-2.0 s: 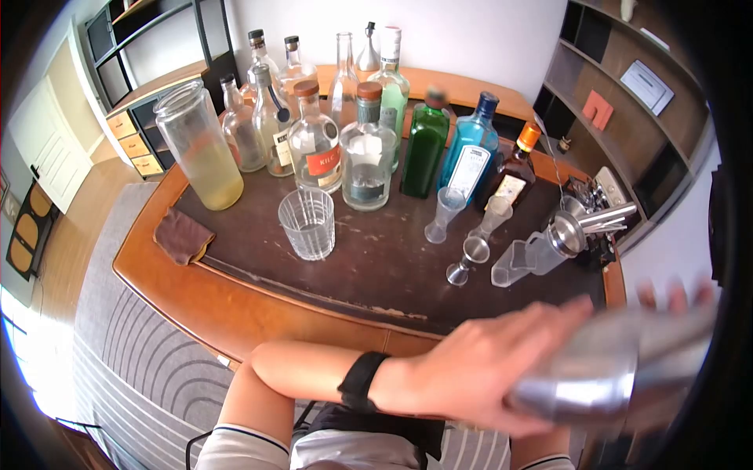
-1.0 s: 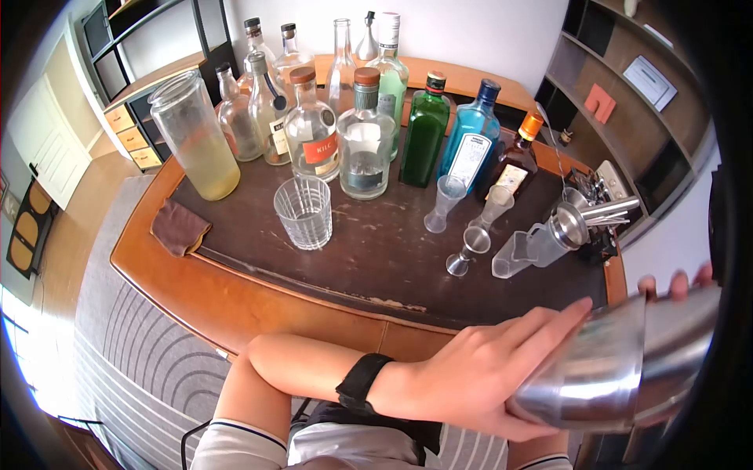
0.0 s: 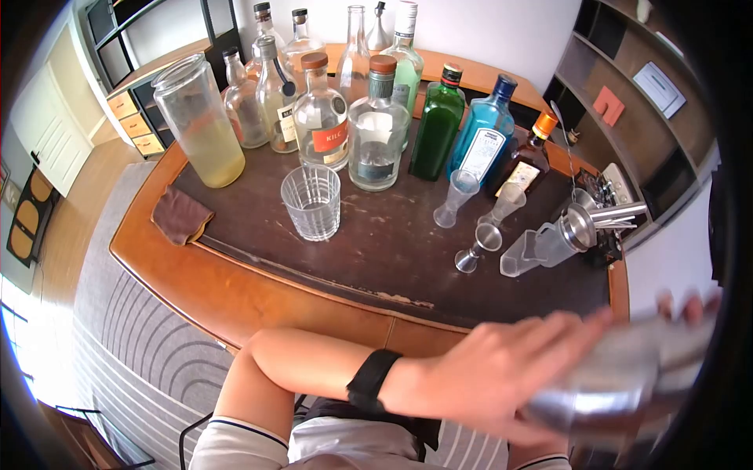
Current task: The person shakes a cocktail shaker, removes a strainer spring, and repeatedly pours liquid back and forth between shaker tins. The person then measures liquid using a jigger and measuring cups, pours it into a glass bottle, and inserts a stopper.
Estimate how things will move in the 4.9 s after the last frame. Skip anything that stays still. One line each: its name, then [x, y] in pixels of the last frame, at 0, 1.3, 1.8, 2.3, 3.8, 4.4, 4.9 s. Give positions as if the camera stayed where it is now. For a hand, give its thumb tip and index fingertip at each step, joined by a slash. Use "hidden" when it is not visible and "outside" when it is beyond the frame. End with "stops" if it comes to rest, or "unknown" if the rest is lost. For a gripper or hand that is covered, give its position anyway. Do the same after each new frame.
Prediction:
large steel shaker tin: [591, 385] [563, 426] [570, 413] [590, 364] [583, 425] [595, 374] [593, 396]
small steel shaker tin: [682, 358] [640, 416] [647, 404] [685, 340] [652, 401] [686, 354] [668, 375]
left hand: [552, 430]/[595, 314] [543, 430]/[629, 339] [533, 431]/[620, 333] [534, 429]/[600, 288] [537, 430]/[631, 350] [522, 429]/[591, 312] [543, 426]/[610, 342]

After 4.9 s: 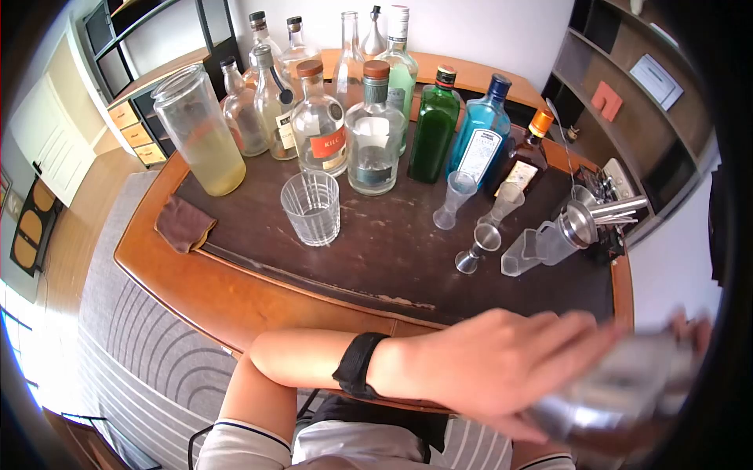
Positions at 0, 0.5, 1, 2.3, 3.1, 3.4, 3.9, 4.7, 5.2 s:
large steel shaker tin: [594, 394] [583, 415] [573, 428] [574, 314] [452, 293] [452, 306] [442, 303] [446, 295] [454, 283]
small steel shaker tin: [671, 370] [654, 391] [639, 416] [662, 246] [510, 199] [510, 239] [507, 281] [534, 270] [544, 233]
left hand: [543, 424]/[609, 339] [535, 423]/[612, 328] [531, 427]/[620, 355] [560, 375]/[557, 248] [467, 324]/[459, 248] [462, 345]/[455, 243] [454, 347]/[449, 242] [455, 337]/[446, 239] [455, 338]/[443, 236]

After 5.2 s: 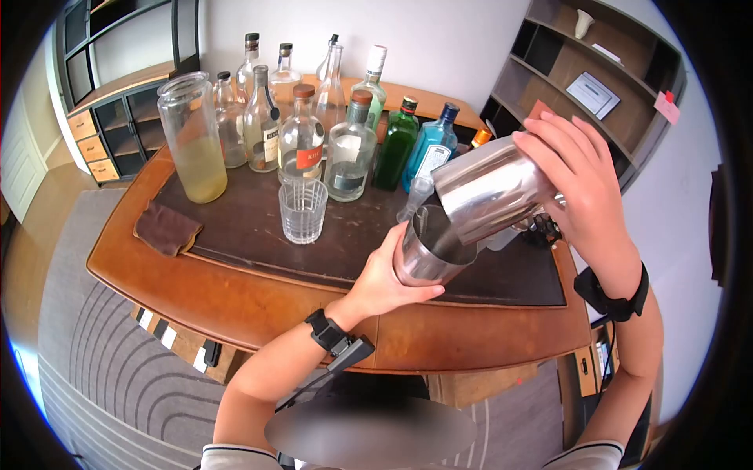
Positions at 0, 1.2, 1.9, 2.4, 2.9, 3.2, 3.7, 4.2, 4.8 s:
small steel shaker tin: [494, 188] [575, 211] [559, 265] [561, 258] stops
coiled metal strainer spring: hidden hidden [411, 226] [421, 233] [448, 240] [494, 221] [501, 204] [513, 198] [566, 152]
right hand: [546, 173]/[526, 136] [552, 250]/[569, 217] [540, 279]/[554, 268] [473, 250]/[478, 226] [459, 229]/[463, 209] [522, 199]/[529, 171] [543, 182]/[555, 156] [560, 175]/[572, 148] [580, 131]/[587, 117]

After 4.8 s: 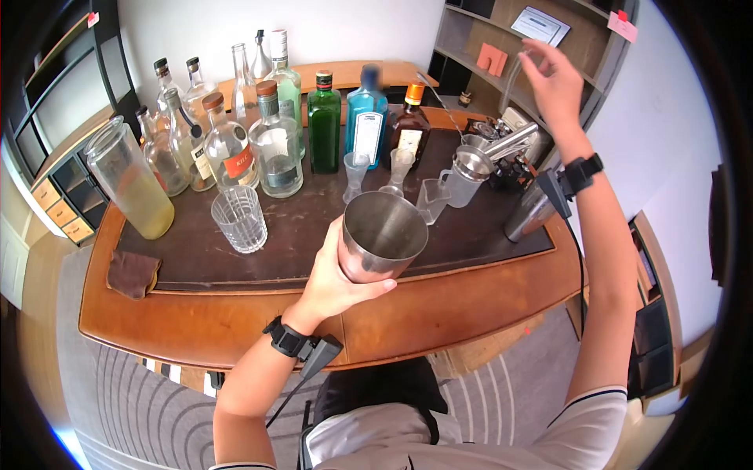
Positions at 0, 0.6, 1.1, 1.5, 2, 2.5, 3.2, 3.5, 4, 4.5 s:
large steel shaker tin: [380, 240] [381, 243] [382, 242] [386, 239] [388, 241] [227, 187] [235, 169] [308, 218] [319, 223] [312, 225]
small steel shaker tin: [531, 211] [531, 211] [531, 211] [531, 211] [547, 195] [368, 223] [385, 188] [429, 153] [402, 164] [386, 175]
coiled metal strainer spring: [509, 85] [492, 118] hidden hidden hidden hidden hidden hidden hidden hidden
left hand: [395, 285]/[363, 207] [393, 289]/[363, 208] [393, 289]/[364, 209] [394, 293]/[357, 205] [397, 286]/[354, 214] [258, 245]/[173, 158] [263, 229]/[196, 135] [330, 263]/[273, 195] [348, 261]/[287, 201] [339, 259]/[278, 203]
right hand: [521, 57]/[525, 40] [502, 90]/[507, 85] [487, 112]/[493, 95] [588, 192]/[608, 192] [526, 202]/[556, 182] [361, 265]/[376, 172] [371, 213]/[374, 147] [395, 172]/[414, 112] [382, 174]/[402, 111] [372, 181]/[390, 116]

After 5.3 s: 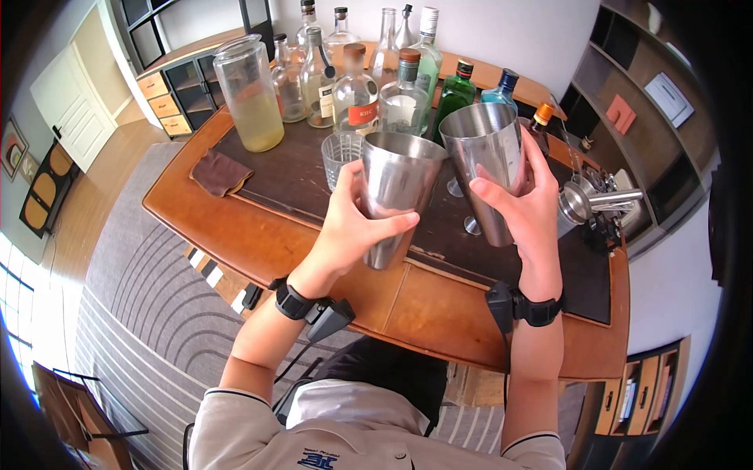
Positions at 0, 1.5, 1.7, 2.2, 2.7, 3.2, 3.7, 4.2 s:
large steel shaker tin: [395, 194] [416, 194] [397, 188] [392, 188] [396, 192] [398, 191] [399, 194] [401, 200]
left hand: [417, 222]/[378, 162] [438, 227]/[382, 171] [428, 217]/[371, 168] [420, 218]/[361, 167] [424, 226]/[367, 173] [427, 226]/[370, 170] [426, 233]/[365, 173] [424, 236]/[367, 178]
right hand: [472, 180]/[507, 122] [468, 183]/[521, 119] [456, 187]/[507, 121] [471, 168]/[504, 127] [464, 176]/[511, 133] [511, 158]/[477, 143] [479, 162]/[486, 141] [475, 161]/[490, 142]

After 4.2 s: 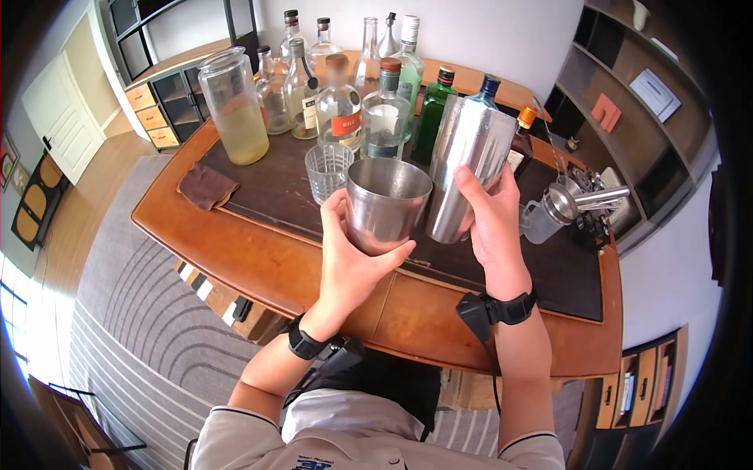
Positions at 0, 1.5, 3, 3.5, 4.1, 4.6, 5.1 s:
large steel shaker tin: [384, 209] [367, 196] [320, 133] [340, 126] [352, 113] [377, 91] [396, 79]
small steel shaker tin: [467, 164] [451, 162] [409, 190] [405, 196] [407, 198] [417, 196] [418, 195]
left hand: [408, 245]/[349, 188] [397, 237]/[330, 178] [315, 182]/[289, 91] [306, 158]/[336, 77] [294, 132]/[382, 69] [328, 98]/[417, 62] [353, 74]/[429, 80]
right hand: [456, 168]/[472, 149] [420, 205]/[486, 139] [402, 243]/[420, 168] [399, 248]/[415, 172] [401, 254]/[413, 175] [411, 255]/[423, 170] [411, 260]/[424, 165]

